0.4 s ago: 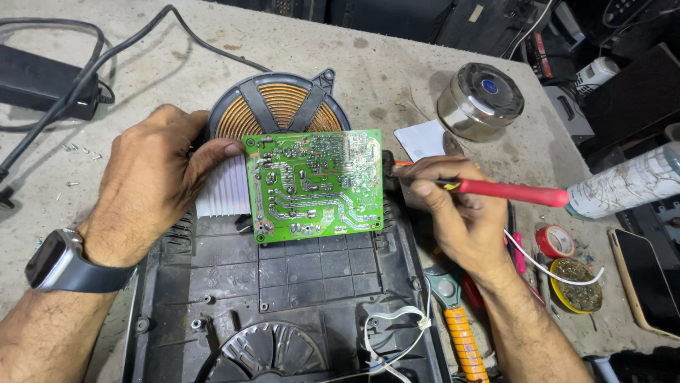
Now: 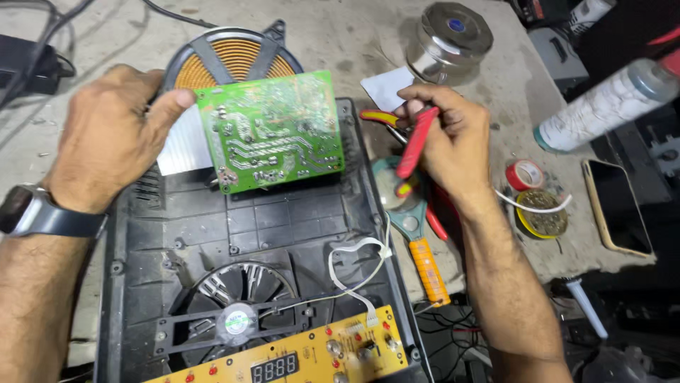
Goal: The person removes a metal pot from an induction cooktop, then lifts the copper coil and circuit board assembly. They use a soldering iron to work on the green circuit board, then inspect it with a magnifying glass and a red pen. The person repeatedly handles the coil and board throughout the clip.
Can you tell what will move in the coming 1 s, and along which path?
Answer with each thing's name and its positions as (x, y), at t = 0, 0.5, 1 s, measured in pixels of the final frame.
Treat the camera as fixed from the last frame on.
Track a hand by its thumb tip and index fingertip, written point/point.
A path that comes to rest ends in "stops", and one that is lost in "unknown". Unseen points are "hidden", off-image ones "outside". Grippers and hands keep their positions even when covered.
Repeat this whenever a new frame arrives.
green circuit board with heatsink: (270, 132) (280, 139) (261, 96)
copper induction coil: (231, 66) (232, 86) (225, 47)
red-handled pen tool: (415, 144) (455, 269) (421, 219)
green magnifying glass with orange handle: (409, 221) (425, 215) (376, 167)
left hand: (196, 102)/(167, 93) (191, 128)/(156, 128) (358, 184)/(360, 169)
right hand: (409, 102)/(402, 89) (430, 253)/(461, 247) (374, 205)/(415, 207)

